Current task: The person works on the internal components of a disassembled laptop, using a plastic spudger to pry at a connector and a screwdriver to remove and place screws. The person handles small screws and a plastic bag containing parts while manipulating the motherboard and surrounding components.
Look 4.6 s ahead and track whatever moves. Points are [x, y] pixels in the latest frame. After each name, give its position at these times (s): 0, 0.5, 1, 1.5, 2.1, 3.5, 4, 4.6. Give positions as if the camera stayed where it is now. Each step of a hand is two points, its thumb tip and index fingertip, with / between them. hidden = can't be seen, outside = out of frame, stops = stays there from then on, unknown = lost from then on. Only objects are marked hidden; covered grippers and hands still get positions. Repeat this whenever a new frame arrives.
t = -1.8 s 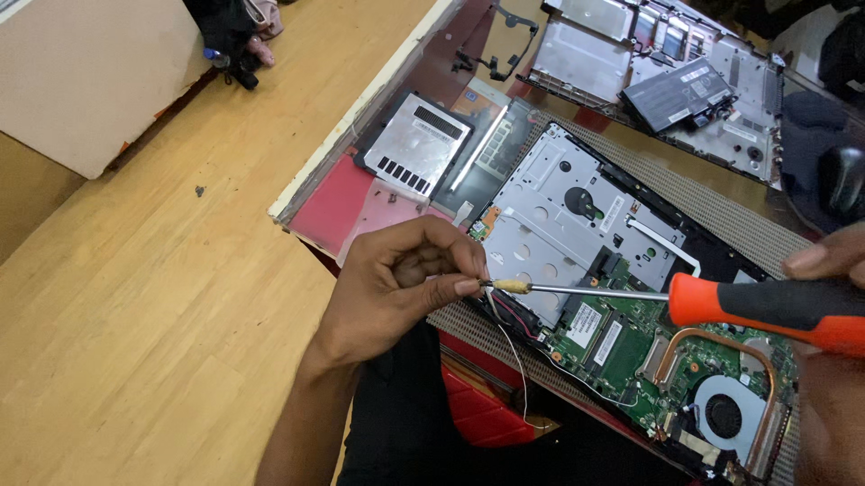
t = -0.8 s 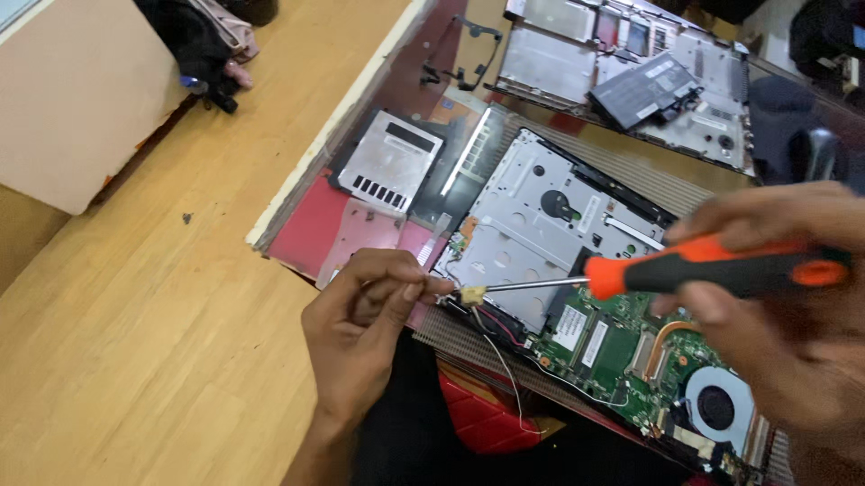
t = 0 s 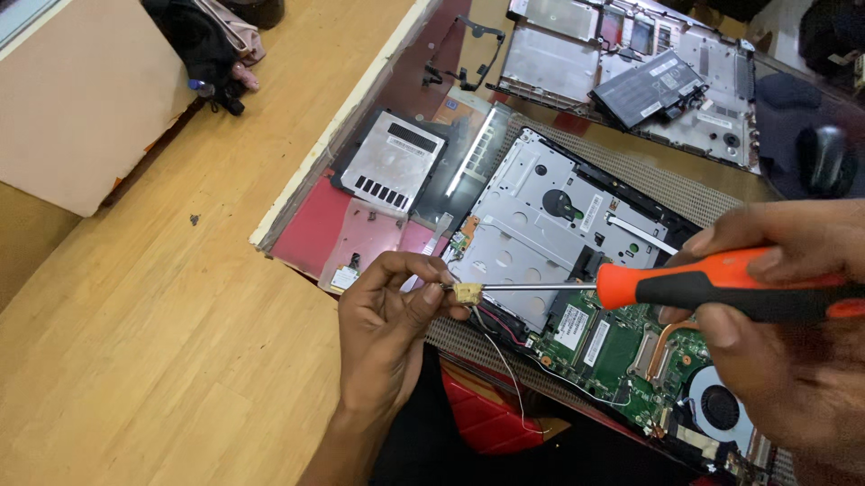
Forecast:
orange and black screwdriver: [662, 286] [672, 270] [695, 279] [728, 254] outside outside outside [686, 270]
open laptop chassis with green motherboard: [595, 300] [595, 300] [595, 300] [595, 300] [595, 300] [604, 288] [595, 283] [615, 292]
tiny black screw: [447, 288] [462, 283] [475, 279] [567, 300] [719, 335] [483, 289] [697, 331] [523, 287]
left hand: [442, 296]/[435, 284] [456, 288]/[455, 285] [469, 284]/[461, 281] [420, 289]/[399, 291] [661, 337]/[670, 334] [681, 435]/[698, 427] [664, 421]/[693, 416] [582, 455]/[601, 440]
right hand: [718, 308]/[766, 263] [702, 301]/[736, 332] [725, 312]/[757, 310] outside outside outside outside [696, 269]/[669, 272]

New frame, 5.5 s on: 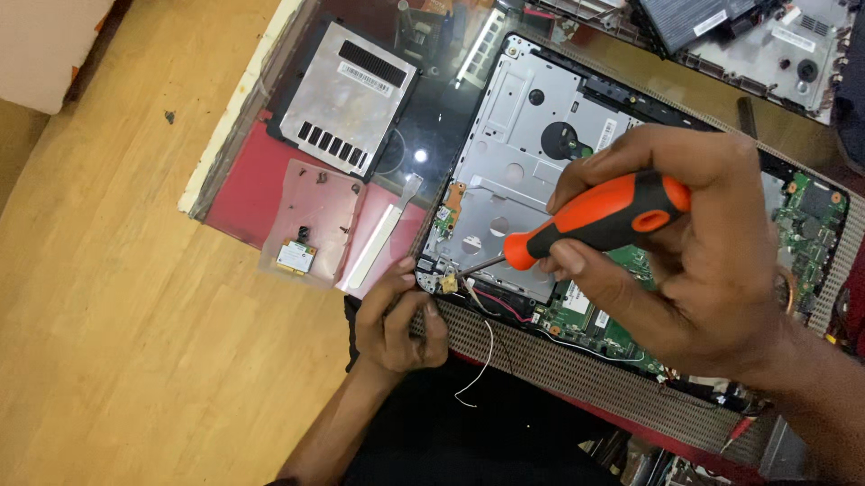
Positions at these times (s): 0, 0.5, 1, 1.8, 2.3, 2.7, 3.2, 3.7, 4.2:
orange and black screwdriver: [561, 234] [579, 248] [584, 261] [551, 259] [556, 254] [490, 301] [494, 296] [483, 303] [473, 310]
left hand: [427, 315]/[420, 299] [425, 319]/[424, 305] [432, 322]/[423, 309] [431, 322]/[423, 309] [432, 319]/[429, 294] [426, 319]/[425, 291] [463, 290]/[466, 292] [460, 299]/[472, 297] [256, 264]/[261, 249]
right hand: [571, 260]/[610, 157] [591, 264]/[652, 175] [591, 287]/[647, 209] [561, 290]/[607, 213] [568, 285]/[610, 202] [505, 348]/[499, 291] [687, 314]/[758, 226] unknown

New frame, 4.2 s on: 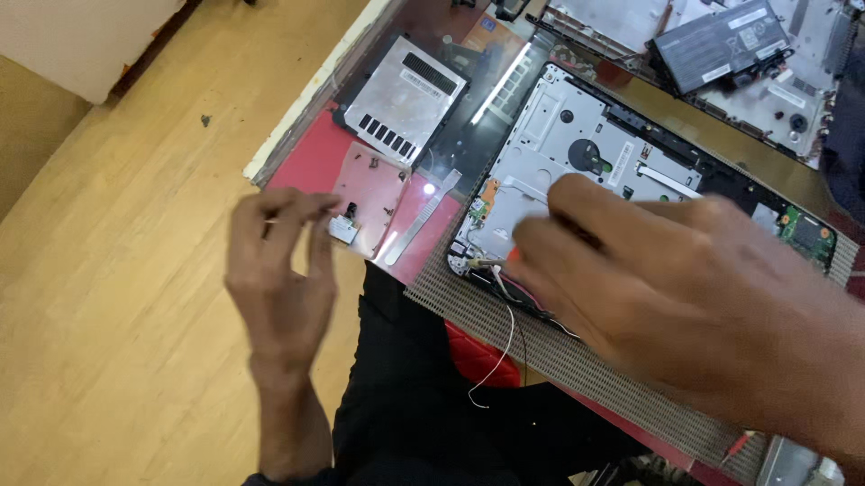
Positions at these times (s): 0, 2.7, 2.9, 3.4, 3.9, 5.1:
orange and black screwdriver: [518, 261] hidden [699, 440] [688, 438] [688, 434] [628, 270]
tiny black screw: hidden hidden hidden [558, 333] [551, 338] [515, 250]
left hand: [327, 217]/[336, 202] [544, 317]/[548, 300] [537, 327]/[533, 314] [559, 340]/[546, 329] [538, 338]/[535, 339] [456, 296]/[462, 280]

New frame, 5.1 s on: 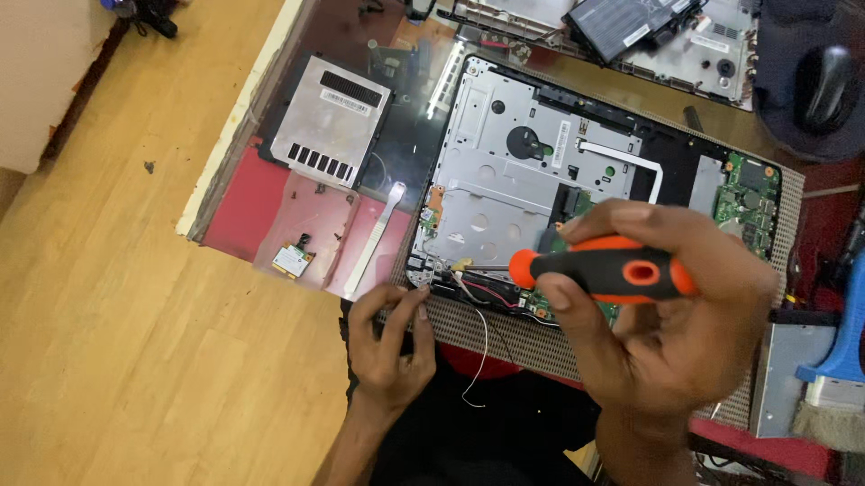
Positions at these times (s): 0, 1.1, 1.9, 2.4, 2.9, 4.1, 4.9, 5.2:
orange and black screwdriver: [561, 270] [499, 276] [497, 283] [498, 287] [499, 278] [520, 287] [511, 286] [508, 297]
small wireless card with white label: [291, 261] [291, 261] [291, 261] [291, 261] [291, 261] [281, 225] hidden hidden
left hand: [418, 311]/[420, 294] [469, 288]/[476, 277] [468, 285]/[478, 285] [452, 292]/[457, 276] [288, 278]/[262, 271] [287, 244]/[270, 246] [301, 248]/[293, 250] [307, 247]/[290, 256]
right hand: [565, 280]/[651, 236] [438, 341]/[544, 241] [512, 344]/[537, 270] [473, 341]/[475, 272] [507, 357]/[449, 283] [501, 348]/[460, 295] [485, 336]/[452, 281] [486, 349]/[448, 283]

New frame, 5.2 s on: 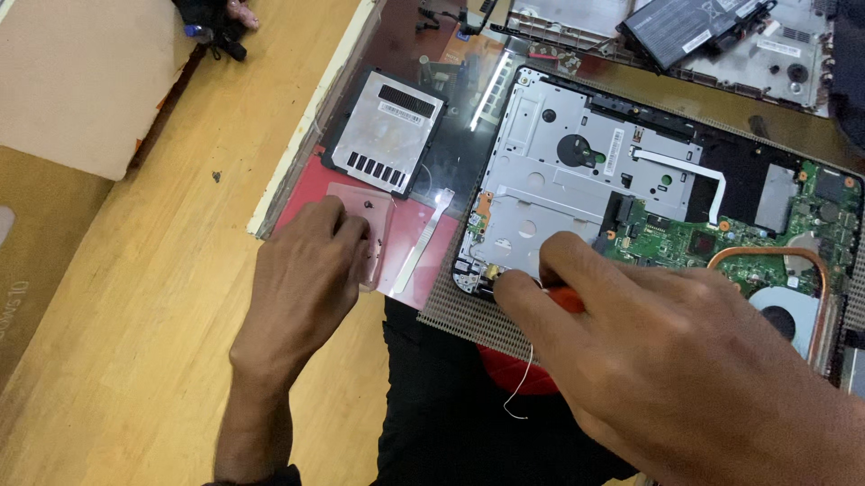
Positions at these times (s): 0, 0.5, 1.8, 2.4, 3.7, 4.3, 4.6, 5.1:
orange and black screwdriver: [561, 298] [558, 306] [694, 444] [674, 423] outside hidden hidden hidden
left hand: [364, 247]/[348, 255] [366, 242]/[351, 254] [369, 237]/[366, 232] [390, 237]/[389, 238] [348, 221]/[359, 215] [381, 237]/[378, 226] [385, 231]/[395, 219] [391, 239]/[398, 234]
right hand: [537, 350]/[500, 283] [541, 359]/[504, 292] [735, 465]/[706, 440] [720, 437]/[695, 426] outside unknown

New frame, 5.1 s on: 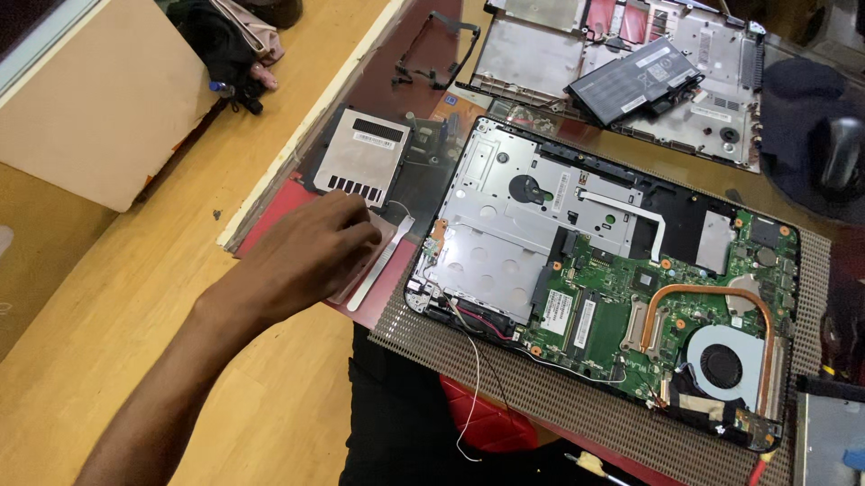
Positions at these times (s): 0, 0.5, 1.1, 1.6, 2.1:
tiny black screw: hidden hidden [617, 458] [643, 442] [836, 459]
left hand: [359, 260]/[366, 256] [363, 241]/[371, 236] [597, 442]/[614, 451] [635, 450]/[647, 436] outside/[787, 463]

